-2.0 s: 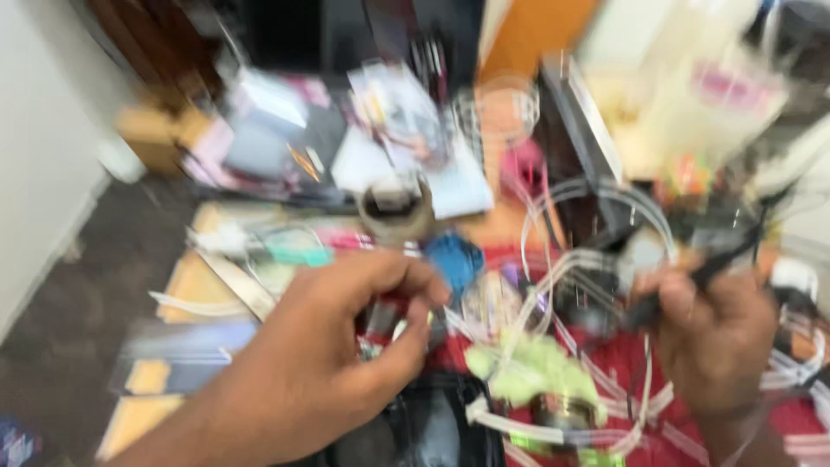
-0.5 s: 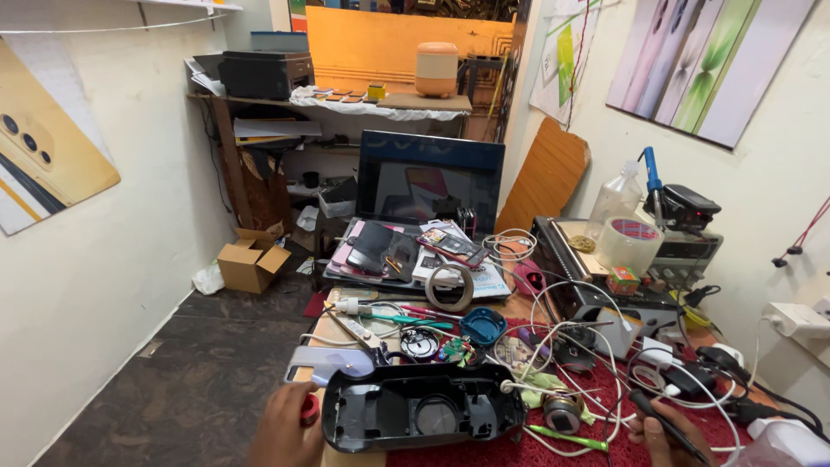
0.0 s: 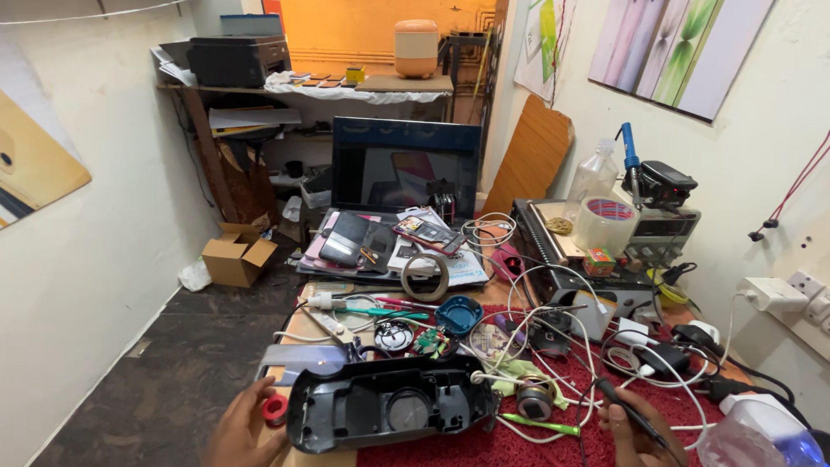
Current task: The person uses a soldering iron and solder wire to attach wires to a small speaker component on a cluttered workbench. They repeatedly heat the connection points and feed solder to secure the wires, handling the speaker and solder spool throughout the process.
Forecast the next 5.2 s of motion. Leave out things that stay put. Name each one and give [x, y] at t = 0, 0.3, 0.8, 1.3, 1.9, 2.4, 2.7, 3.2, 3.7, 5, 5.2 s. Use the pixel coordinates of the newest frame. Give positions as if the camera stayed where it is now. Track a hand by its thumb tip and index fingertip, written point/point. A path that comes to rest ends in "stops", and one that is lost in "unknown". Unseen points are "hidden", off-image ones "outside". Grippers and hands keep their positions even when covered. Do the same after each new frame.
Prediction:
black-handled soldering iron: [611, 393] [607, 403] [608, 407] [616, 414] [625, 399] [628, 396] [627, 394] [624, 390] [612, 364] [577, 370] [580, 367]
small round speaker driver: [534, 401] [534, 401] [534, 401] [534, 401] [534, 401] [534, 401] [534, 401] [534, 401] [537, 376] [548, 387] [547, 381]
left hand: [291, 427]/[270, 379] [269, 403]/[275, 381] [271, 410]/[271, 385] [256, 391]/[241, 366] [498, 397]/[492, 369] [562, 399]/[561, 394] [556, 392]/[563, 383] [534, 358]/[537, 356] [522, 360]/[526, 361] [534, 373]/[535, 370] [530, 376]/[538, 371]
right hand: [616, 406]/[622, 391] [612, 408]/[613, 394] [610, 411]/[614, 395] [614, 422]/[617, 398] [623, 419]/[630, 398] [628, 418]/[635, 398] [629, 417]/[637, 398] [629, 414]/[636, 400] [602, 385]/[604, 380] [545, 403]/[569, 384] [550, 397]/[574, 386]

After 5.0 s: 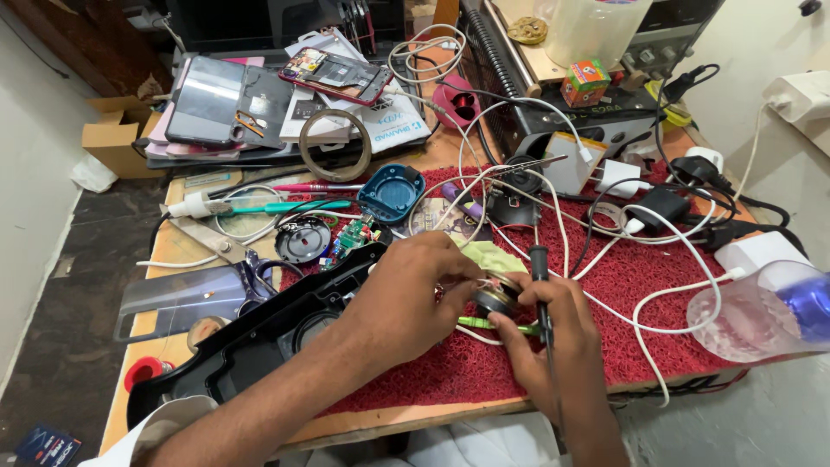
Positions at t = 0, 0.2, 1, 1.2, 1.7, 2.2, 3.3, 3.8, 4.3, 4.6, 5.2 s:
black-handled soldering iron: [539, 267] [544, 259] [541, 257] [545, 255] [545, 258] [548, 258] [541, 259] [573, 252] [585, 202] [594, 168] [613, 91]
left hand: [472, 289]/[474, 281] [467, 293]/[480, 282] [489, 286]/[483, 275] [502, 287]/[497, 272] [508, 290]/[496, 285] [509, 288]/[494, 283] [493, 274]/[486, 251] [497, 271]/[488, 259] [504, 366]/[496, 359] [507, 361]/[508, 355] [471, 291]/[455, 265]
right hand: [494, 318]/[526, 291] [501, 306]/[535, 289] [513, 306]/[535, 289] [516, 305]/[541, 284] [513, 302]/[543, 285] [512, 305]/[545, 288] [510, 299]/[533, 290] [551, 293]/[565, 281] [655, 298]/[634, 266] [670, 279]/[677, 263] [644, 103]/[640, 85]

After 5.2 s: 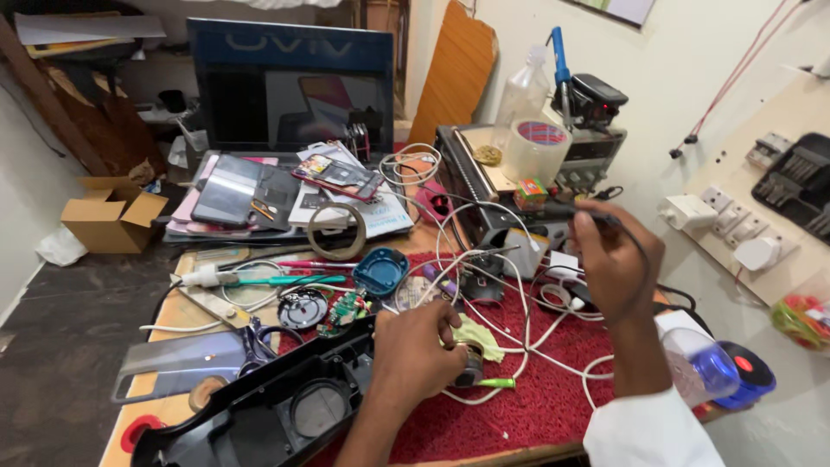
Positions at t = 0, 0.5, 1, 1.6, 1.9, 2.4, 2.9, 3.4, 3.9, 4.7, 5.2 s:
black-handled soldering iron: [560, 209] [505, 159] [568, 211] [584, 380] [554, 380] [540, 377] stops
small round speaker driver: [468, 365] hidden hidden [471, 357] [474, 351] stops
left hand: [468, 350]/[454, 329] [459, 311]/[447, 318] [453, 340]/[451, 339] [470, 347]/[457, 333] stops
right hand: [580, 218]/[577, 206] [498, 162]/[501, 151] [589, 243]/[595, 223] [631, 413]/[626, 401] [594, 411]/[590, 394] [574, 398]/[574, 386] stops

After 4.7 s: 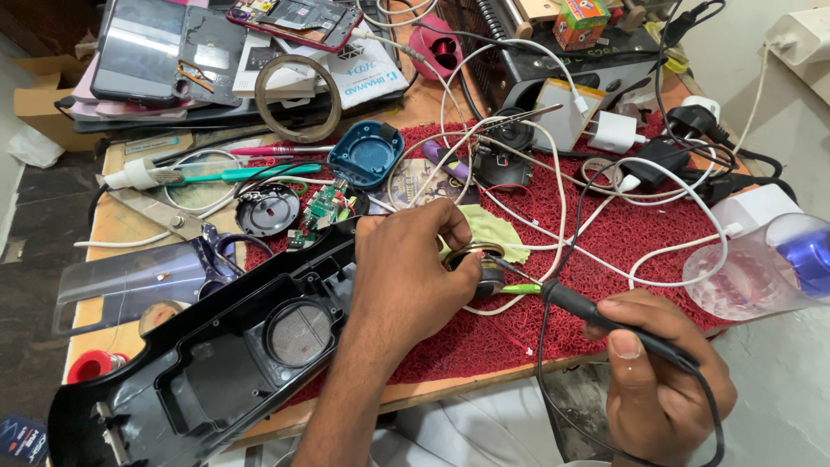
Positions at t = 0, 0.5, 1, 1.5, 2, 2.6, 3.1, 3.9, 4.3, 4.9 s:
black-handled soldering iron: [569, 301] [570, 302] [569, 303] [575, 300] [570, 303] [573, 306] [628, 255] [529, 227] [556, 238] [578, 340]
right hand: [619, 331]/[618, 314] [617, 331]/[615, 314] [616, 331]/[614, 316] [623, 330]/[621, 313] [616, 333]/[611, 316] [622, 335]/[618, 318] [640, 320]/[645, 291] [510, 272]/[518, 259] [535, 287]/[550, 272] [579, 379]/[604, 340]

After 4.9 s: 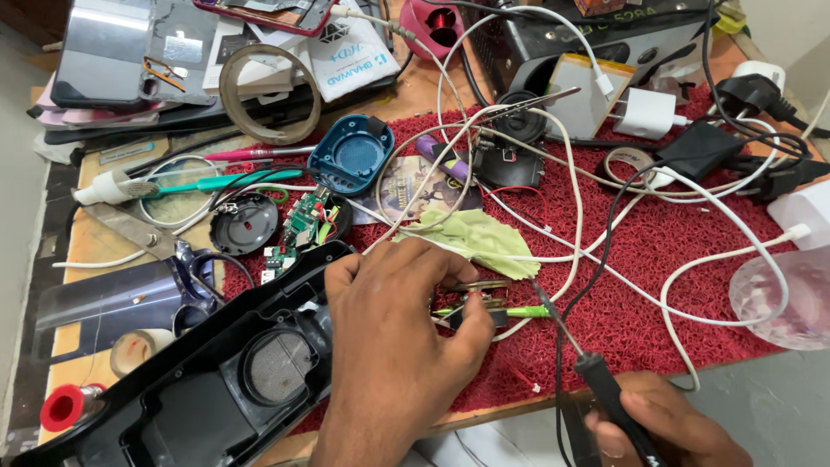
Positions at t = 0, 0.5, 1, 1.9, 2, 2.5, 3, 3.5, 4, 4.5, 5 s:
black-handled soldering iron: [600, 381] [562, 390] [555, 391] [561, 389] [562, 388] [564, 388] [566, 388] [560, 390] [558, 389] [559, 385] [564, 387]
left hand: [477, 305]/[463, 283] [478, 305]/[464, 284] [477, 305]/[463, 288] [478, 304]/[464, 289] [479, 306]/[466, 288] [475, 301]/[470, 288] [474, 299]/[464, 289] [472, 298]/[465, 289] [476, 300]/[471, 286] [472, 317]/[460, 309] [470, 316]/[455, 308]
right hand: [601, 429]/[632, 388] [571, 420]/[592, 387] [566, 408]/[585, 394] [571, 413]/[591, 395] [572, 413]/[592, 399] [575, 417]/[591, 396] [577, 417]/[595, 395] [568, 414]/[587, 398] [569, 413]/[585, 401] [569, 411]/[587, 396] [574, 420]/[597, 395]

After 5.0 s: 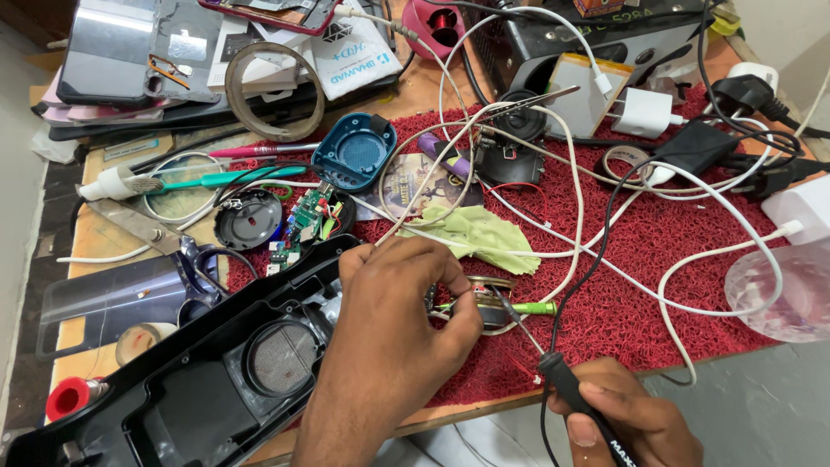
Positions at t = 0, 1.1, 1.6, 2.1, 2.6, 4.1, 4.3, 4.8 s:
black-handled soldering iron: [562, 379] [562, 379] [567, 378] [562, 377] [565, 380] [596, 357] [595, 360] [578, 380]
right hand: [571, 411]/[594, 387] [577, 406]/[593, 384] [584, 406]/[602, 381] [574, 402]/[590, 382] [578, 403]/[593, 383] [621, 395]/[627, 368] [619, 393]/[628, 365] [595, 416]/[608, 384]

